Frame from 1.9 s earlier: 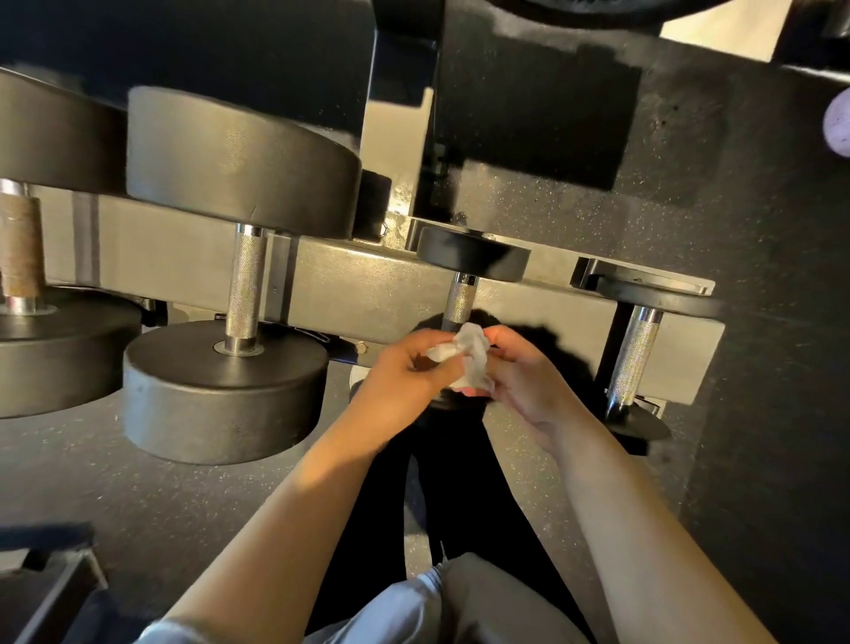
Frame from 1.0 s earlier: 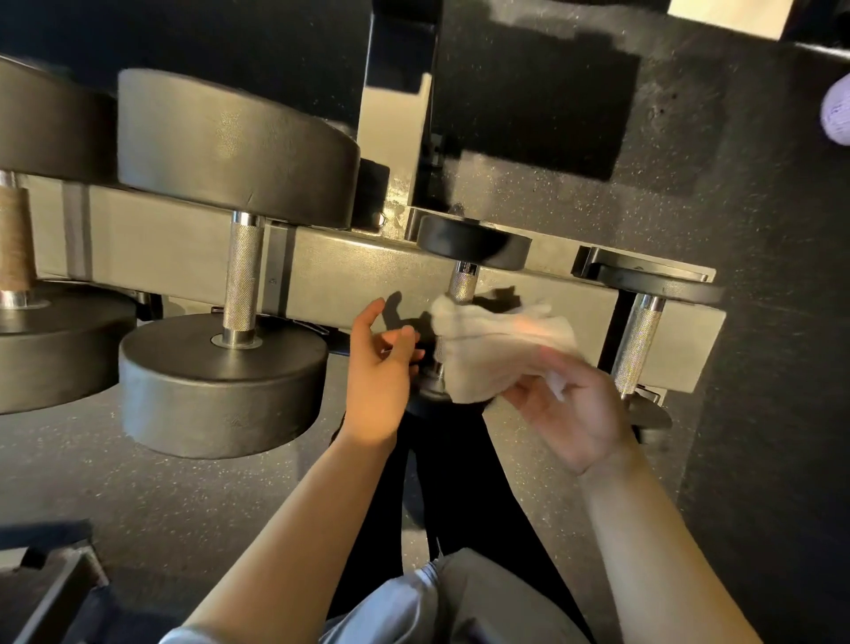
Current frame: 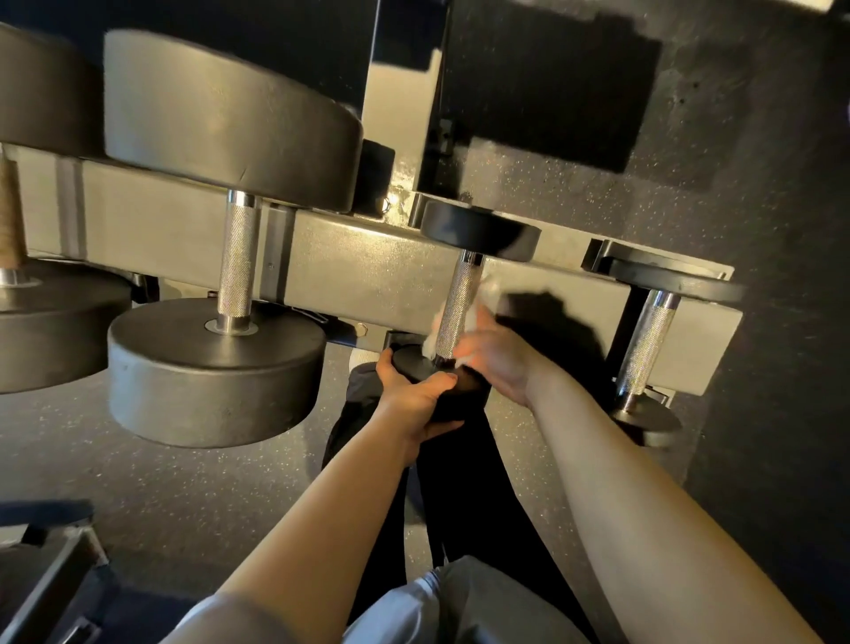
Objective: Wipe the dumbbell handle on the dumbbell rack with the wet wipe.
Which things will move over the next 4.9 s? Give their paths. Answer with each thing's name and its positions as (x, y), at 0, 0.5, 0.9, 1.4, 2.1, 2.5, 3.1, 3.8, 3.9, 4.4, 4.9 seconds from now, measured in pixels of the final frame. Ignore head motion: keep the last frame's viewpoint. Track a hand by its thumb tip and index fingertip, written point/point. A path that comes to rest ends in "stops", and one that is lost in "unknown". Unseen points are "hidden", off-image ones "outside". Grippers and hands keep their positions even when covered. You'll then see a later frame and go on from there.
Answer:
white wet wipe: (454, 328) (469, 301) (479, 318) (476, 318) (467, 355) (457, 317) (440, 289) (446, 260) (447, 264) (325, 369) outside
left hand: (458, 377)/(401, 348) (457, 375)/(400, 347) (455, 375)/(402, 348) (456, 374)/(397, 345) (458, 374)/(393, 347) (453, 377)/(395, 344) (452, 376)/(395, 346) (450, 376)/(395, 345) (452, 374)/(396, 344) (301, 362)/(295, 318) outside
right hand: (452, 350)/(438, 309) (471, 294)/(455, 286) (483, 336)/(464, 334) (481, 343)/(474, 305) (470, 392)/(442, 357) (445, 343)/(433, 323) (447, 325)/(437, 307) (467, 289)/(460, 275) (470, 297)/(462, 287) (315, 342)/(302, 329) (115, 275)/(100, 280)

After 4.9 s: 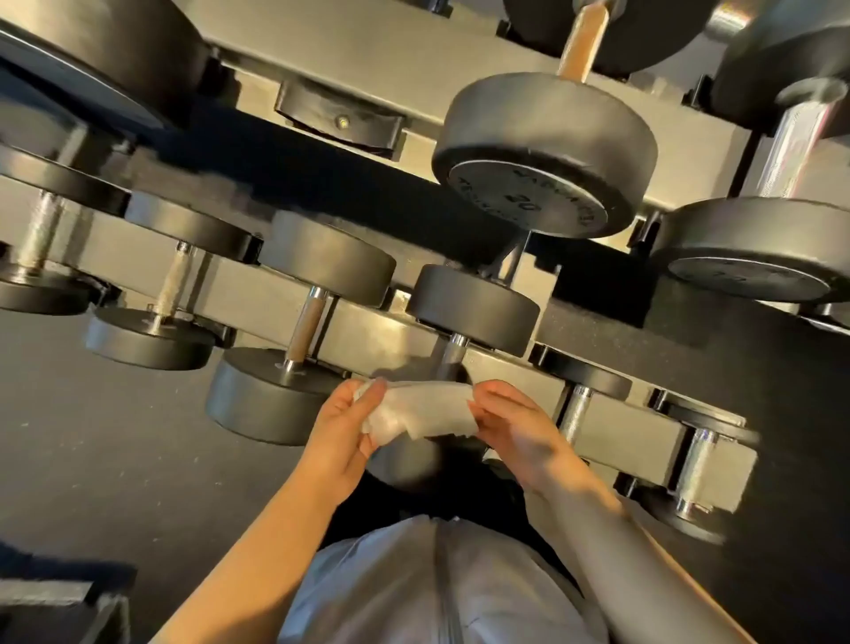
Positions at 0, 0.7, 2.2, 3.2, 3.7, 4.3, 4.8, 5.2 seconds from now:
white wet wipe: (420, 409) (489, 407) (432, 372) (440, 349) (436, 350) (445, 350) (435, 343) (448, 351)
left hand: (385, 388)/(391, 394) (398, 369)/(380, 364) (397, 399)/(394, 391) stops
right hand: (471, 392)/(463, 394) (513, 375)/(515, 385) (442, 346)/(450, 351) (429, 362)/(425, 360) (431, 333)/(431, 334) (452, 333)/(452, 343) (430, 330)/(433, 334) (450, 348)/(452, 352)

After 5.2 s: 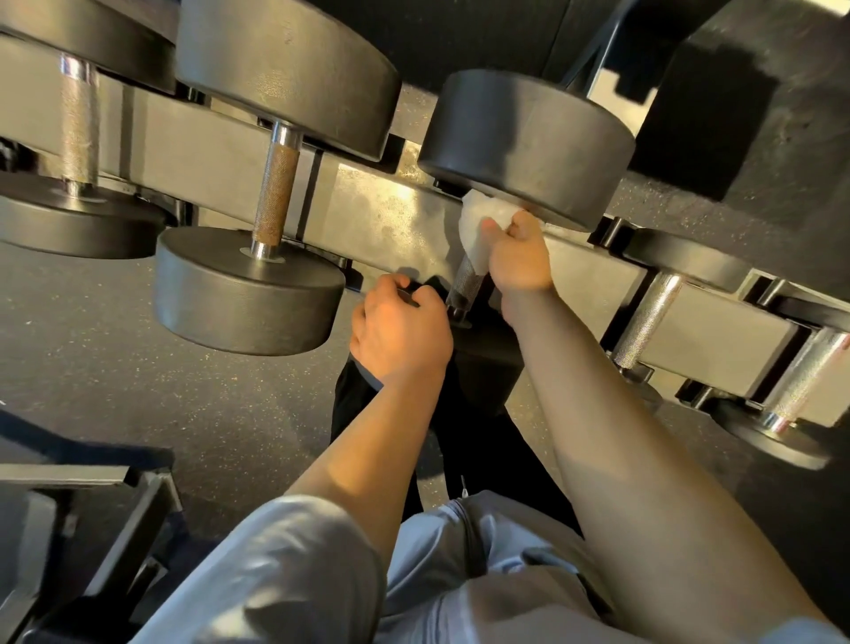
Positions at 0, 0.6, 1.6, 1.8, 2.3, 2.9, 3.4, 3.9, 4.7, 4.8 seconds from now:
white wet wipe: (482, 226) (467, 226) (466, 233) (458, 275) (484, 315) (447, 310) (488, 320) (487, 326) (437, 313) (442, 313)
left hand: (415, 291)/(411, 284) (414, 292)/(412, 285) (414, 295)/(410, 283) (411, 289)/(410, 284) (407, 288)/(412, 285) (371, 301)/(364, 276) (373, 294)/(370, 277) (373, 295)/(378, 284) stops
right hand: (487, 220)/(488, 228) (466, 192)/(467, 196) (456, 215)/(461, 216) (431, 280)/(439, 290) (468, 322)/(469, 326) (466, 320)/(449, 325) (511, 333)/(484, 332) (508, 339)/(491, 343) (461, 307)/(446, 301) (462, 304)/(439, 302)

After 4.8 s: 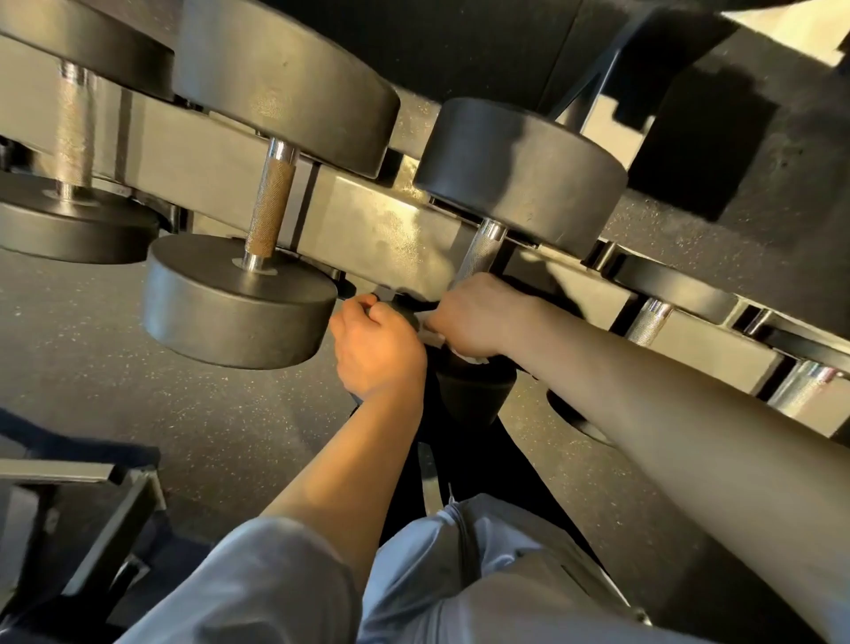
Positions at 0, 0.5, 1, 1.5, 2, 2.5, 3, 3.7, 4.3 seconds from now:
white wet wipe: (432, 332) (473, 267) (456, 308) (458, 305) (475, 269) (485, 257) (476, 266) (482, 311) (475, 262)
right hand: (452, 324)/(429, 320) (505, 272)/(474, 219) (479, 293)/(441, 255) (483, 319)/(445, 281) (485, 300)/(463, 244) (467, 281)/(462, 272) (479, 250)/(482, 243) (482, 331)/(477, 312) (464, 289)/(456, 251)

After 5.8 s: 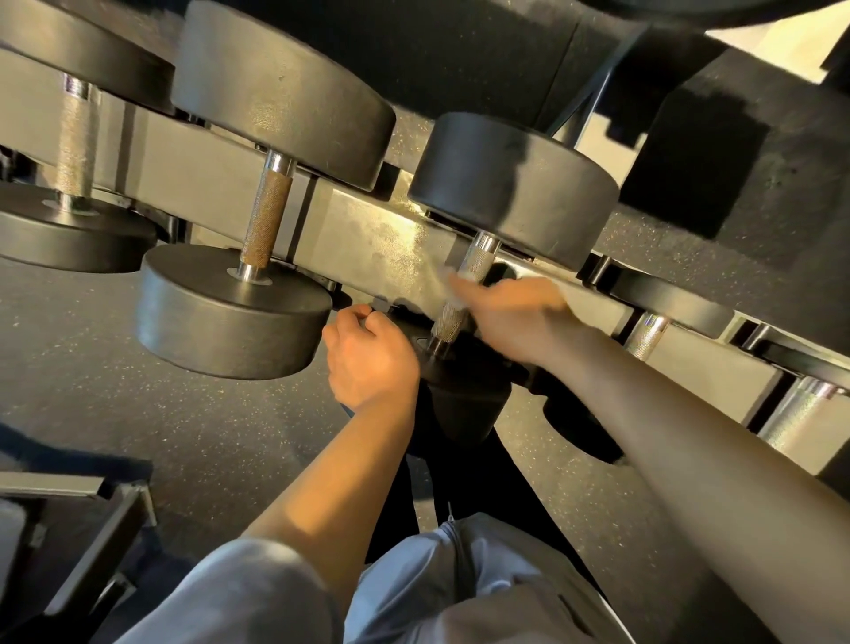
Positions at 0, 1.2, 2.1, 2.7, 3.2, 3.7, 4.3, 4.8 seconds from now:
white wet wipe: (449, 289) (507, 315) (470, 264) (452, 289) (467, 267) (470, 269) (424, 296) (235, 272)
left hand: (357, 318)/(360, 307) (351, 331)/(362, 313) (351, 322)/(360, 313) (355, 319)/(366, 313) (356, 320)/(363, 313) (357, 318)/(358, 310) (392, 307)/(379, 285) (220, 259)/(217, 256)
right hand: (472, 295)/(465, 272) (505, 301)/(491, 293) (483, 248)/(459, 249) (441, 293)/(455, 289) (451, 265)/(456, 279) (491, 292)/(473, 241) (415, 321)/(411, 281) (224, 273)/(266, 216)

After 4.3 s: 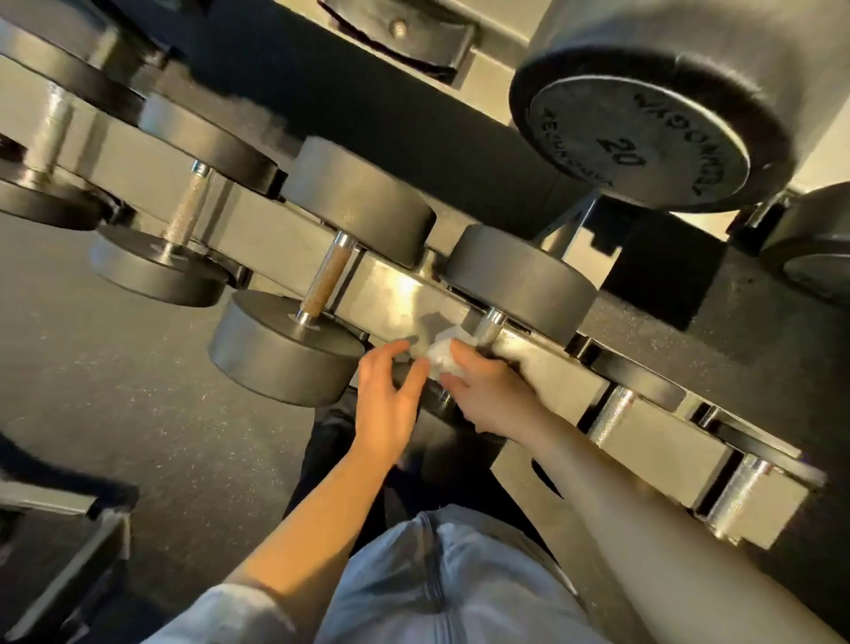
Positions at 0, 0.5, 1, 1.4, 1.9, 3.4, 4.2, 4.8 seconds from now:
white wet wipe: (448, 352) (317, 319) (247, 286) (256, 289) (299, 285) (316, 267) (317, 287) (328, 254)
left hand: (423, 357)/(414, 340) (312, 309)/(307, 306) (211, 275)/(193, 279) (216, 264)/(225, 256) (261, 280)/(277, 236) (263, 283)/(274, 271) stops
right hand: (440, 370)/(437, 339) (311, 319)/(341, 281) (279, 301)/(311, 250) (311, 300)/(335, 276) (333, 297)/(374, 278) (309, 224)/(333, 255) (291, 278)/(321, 296) (313, 224)/(345, 244)

